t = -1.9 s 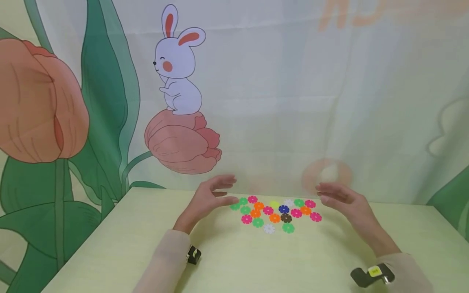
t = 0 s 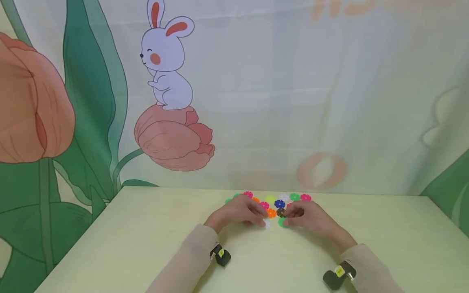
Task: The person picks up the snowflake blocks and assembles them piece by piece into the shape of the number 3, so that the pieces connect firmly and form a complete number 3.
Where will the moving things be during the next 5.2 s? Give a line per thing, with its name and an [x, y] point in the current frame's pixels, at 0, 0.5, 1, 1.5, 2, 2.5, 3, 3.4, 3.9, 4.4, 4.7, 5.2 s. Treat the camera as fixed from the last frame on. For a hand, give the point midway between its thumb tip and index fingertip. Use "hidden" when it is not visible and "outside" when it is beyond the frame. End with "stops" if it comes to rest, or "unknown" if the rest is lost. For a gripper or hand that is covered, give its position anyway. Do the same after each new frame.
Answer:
white snowflake block: [266, 224] [266, 223] [268, 223] [268, 215] [267, 210] [269, 208] [270, 209] [270, 208] [270, 208] [271, 207] [271, 210] [271, 207]
green snowflake block: [283, 222] [284, 221] [285, 219] [286, 214] [284, 209] [281, 207] [280, 208] [279, 207] [278, 206] [278, 206] [277, 205] [274, 202]
left hand: [264, 215] [265, 217] [265, 218] [266, 210] [264, 203] [266, 201] [266, 201] [267, 200] [266, 200] [268, 200] [270, 203] [267, 200]
right hand: [279, 214] [280, 216] [281, 214] [283, 206] [283, 205] [281, 203] [281, 203] [279, 204] [279, 204] [279, 203] [278, 201] [275, 200]

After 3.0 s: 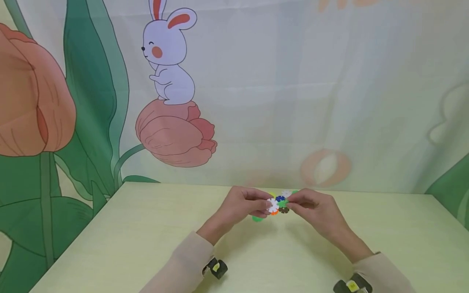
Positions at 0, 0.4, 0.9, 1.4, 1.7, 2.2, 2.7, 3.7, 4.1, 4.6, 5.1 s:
white snowflake block: [273, 205] [272, 204] [272, 204] [273, 204] [274, 207] [273, 203] hidden hidden hidden [261, 197] [265, 201]
green snowflake block: [283, 204] [281, 203] [281, 202] [280, 202] [280, 201] [276, 198] [270, 194] [271, 197] [271, 198] [271, 200] [275, 203]
brown snowflake block: [284, 209] [284, 209] [284, 209] [284, 209] [284, 209] [284, 209] [284, 209] [282, 208] [285, 208] [286, 199] [288, 198]

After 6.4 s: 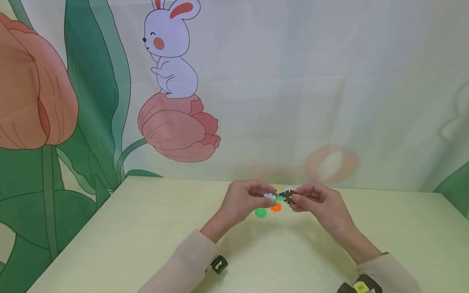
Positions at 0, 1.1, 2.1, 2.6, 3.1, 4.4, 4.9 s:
white snowflake block: [270, 198] [271, 210] [261, 209] [262, 210] [262, 211] [264, 213] [265, 213]
green snowflake block: [280, 199] [282, 201] [268, 200] stops
brown snowflake block: [289, 196] [287, 195] [274, 193] stops
orange snowflake block: [276, 207] [276, 207] [276, 207] [276, 207] [277, 206] [286, 192] [284, 192]
right hand: [289, 193] [285, 191] [276, 190] [271, 200] [276, 200] [285, 189] [285, 190]

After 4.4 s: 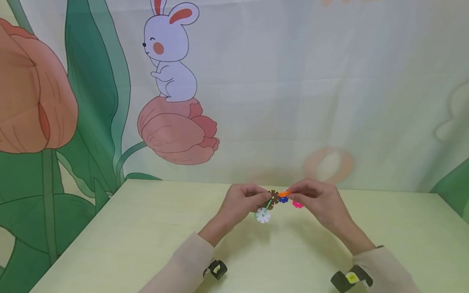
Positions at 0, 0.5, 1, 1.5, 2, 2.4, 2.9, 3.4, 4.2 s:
white snowflake block: [263, 215] [264, 215] [262, 216] [261, 219] [261, 217] [271, 224] [257, 213] stops
green snowflake block: [268, 205] [268, 205] [266, 206] [265, 209] [266, 208] [272, 214] [263, 205] stops
orange snowflake block: [284, 194] [283, 193] [281, 194] [281, 197] [279, 196] [281, 198] [279, 197] [276, 195] [275, 196]
right hand: [284, 191] [284, 191] [284, 193] [283, 195] [282, 196] [282, 193] [280, 194] [292, 194] [296, 198]

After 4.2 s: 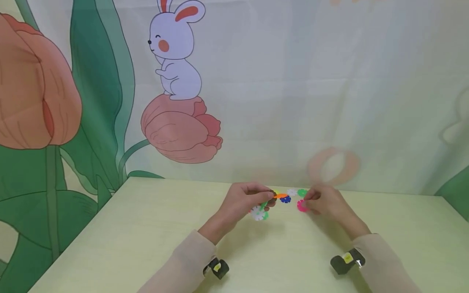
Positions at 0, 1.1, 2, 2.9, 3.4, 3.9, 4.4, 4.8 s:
white snowflake block: [258, 213] [257, 209] [257, 211] [273, 235] [278, 236] stops
green snowflake block: [263, 205] [261, 201] [261, 203] [271, 226] [274, 227] stops
brown snowflake block: [271, 195] [268, 193] [269, 195] [268, 216] stops
orange snowflake block: [280, 195] [277, 190] [277, 192] [274, 208] stops
pink snowflake block: [302, 205] [287, 188] [287, 190] [279, 198] stops
right hand: [299, 198] [286, 184] [285, 185] [276, 190] [306, 188] [316, 206] stops

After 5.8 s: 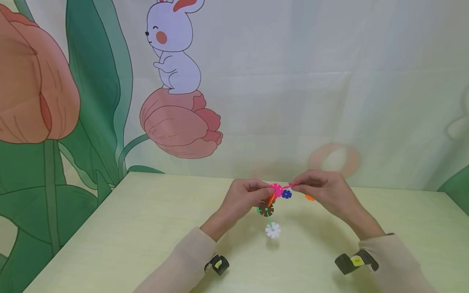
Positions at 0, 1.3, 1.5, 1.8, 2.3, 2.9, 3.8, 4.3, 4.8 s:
white snowflake block: [273, 230] [272, 231] [272, 230] [272, 229] [271, 227] [258, 225] [246, 230] stops
green snowflake block: [270, 221] [268, 221] [268, 220] [269, 219] [266, 219] [254, 216] [242, 222] stops
brown snowflake block: [266, 209] [265, 210] [265, 210] [265, 209] [262, 207] [249, 205] [238, 212] stops
orange snowflake block: [271, 200] [269, 201] [269, 200] [269, 199] [266, 199] [253, 197] [243, 203] stops
pink snowflake block: [276, 190] [274, 191] [274, 191] [274, 190] [271, 190] [258, 186] [246, 195] [248, 197] [250, 198]
pink snowflake block: [288, 186] [286, 186] [285, 186] [284, 185] [279, 185] [267, 182] [252, 191] [254, 194] [258, 195]
green snowflake block: [259, 211] [259, 211] [259, 211] [259, 211] [259, 211] [259, 211] [268, 207] [269, 189] [268, 191]
left hand: [270, 187] [270, 187] [270, 187] [269, 186] [266, 186] [255, 182] [244, 189] [246, 191] [249, 192]
right hand: [288, 185] [284, 187] [284, 186] [282, 184] [285, 179] [267, 195] [268, 200] [271, 184] [269, 188]

